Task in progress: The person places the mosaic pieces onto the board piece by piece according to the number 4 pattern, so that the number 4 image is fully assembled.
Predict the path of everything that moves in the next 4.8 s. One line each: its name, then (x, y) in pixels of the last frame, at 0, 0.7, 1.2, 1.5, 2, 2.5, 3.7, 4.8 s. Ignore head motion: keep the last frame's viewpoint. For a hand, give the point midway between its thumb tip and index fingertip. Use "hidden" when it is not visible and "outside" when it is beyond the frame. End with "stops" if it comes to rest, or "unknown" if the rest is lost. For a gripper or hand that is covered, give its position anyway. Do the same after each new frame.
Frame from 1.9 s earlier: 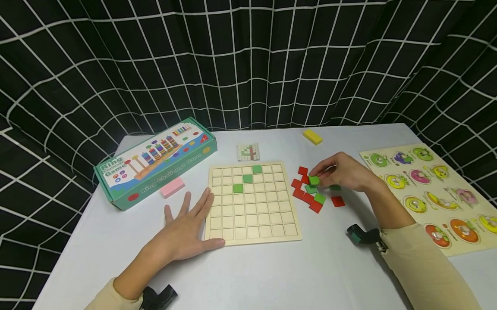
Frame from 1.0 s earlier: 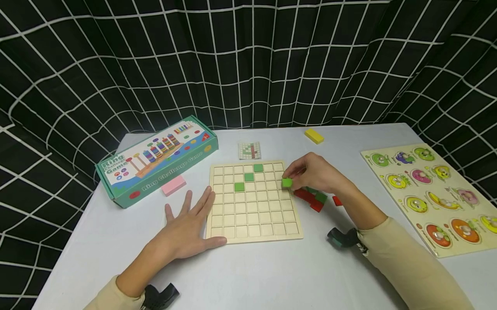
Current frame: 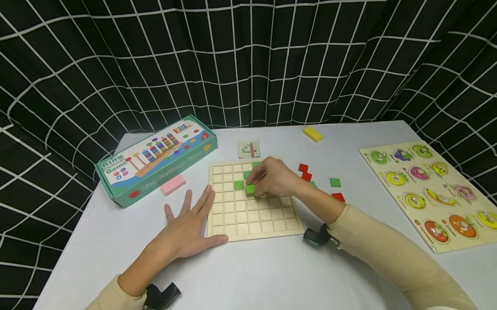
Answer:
green square mosaic tile: (251, 189) (238, 193) (229, 194) stops
right hand: (258, 190) (245, 194) (237, 195) (234, 196) (235, 196) (236, 196) (238, 187) (282, 165)

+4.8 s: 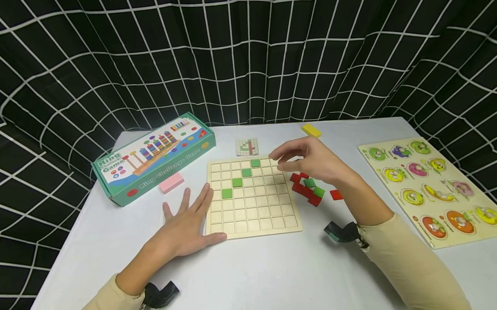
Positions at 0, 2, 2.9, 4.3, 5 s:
green square mosaic tile: (334, 179) (334, 179) (333, 179) (329, 174) (318, 174)
right hand: (280, 163) (337, 175) (336, 180) (333, 173) (321, 173)

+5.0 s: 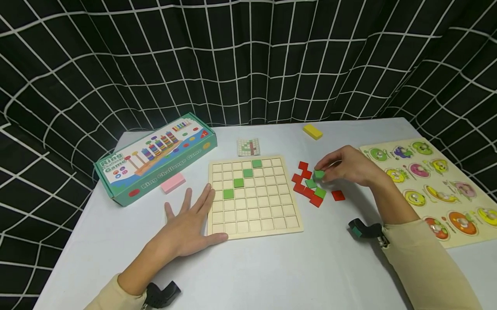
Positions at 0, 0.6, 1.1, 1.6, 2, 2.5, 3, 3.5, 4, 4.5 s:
green square mosaic tile: (319, 175) (301, 178) (286, 181) (272, 188) (261, 192) (249, 197) (239, 202) (232, 203) (229, 204) (228, 204)
right hand: (323, 174) (306, 179) (291, 182) (279, 189) (269, 193) (256, 198) (245, 203) (239, 205) stops

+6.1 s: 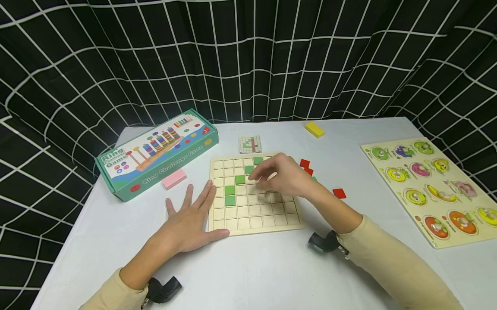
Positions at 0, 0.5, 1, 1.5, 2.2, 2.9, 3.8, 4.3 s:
green square mosaic tile: (321, 190) (321, 190) (321, 190) (321, 190) (321, 190) (326, 190) (326, 183) (324, 180)
right hand: (260, 184) (286, 176) (311, 178) (323, 181) (326, 189) (330, 191) (330, 184) (327, 182)

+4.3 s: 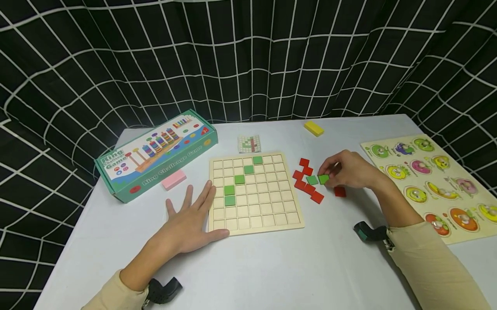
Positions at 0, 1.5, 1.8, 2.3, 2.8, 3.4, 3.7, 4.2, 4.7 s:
green square mosaic tile: (323, 179) (301, 177) (290, 179) (271, 185) (256, 189) (244, 195) (242, 197) stops
right hand: (326, 180) (304, 178) (295, 180) (277, 185) (261, 191) (249, 197) (247, 199) stops

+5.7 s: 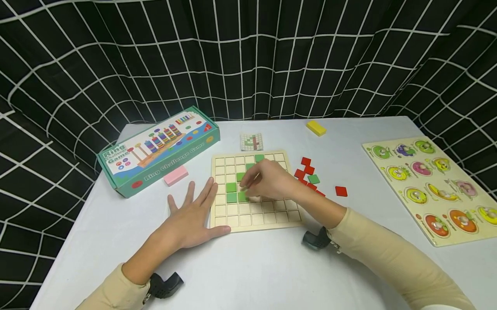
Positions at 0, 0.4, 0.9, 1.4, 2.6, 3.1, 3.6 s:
right hand: (250, 192) (263, 178) (285, 169) (303, 167) (320, 179) stops

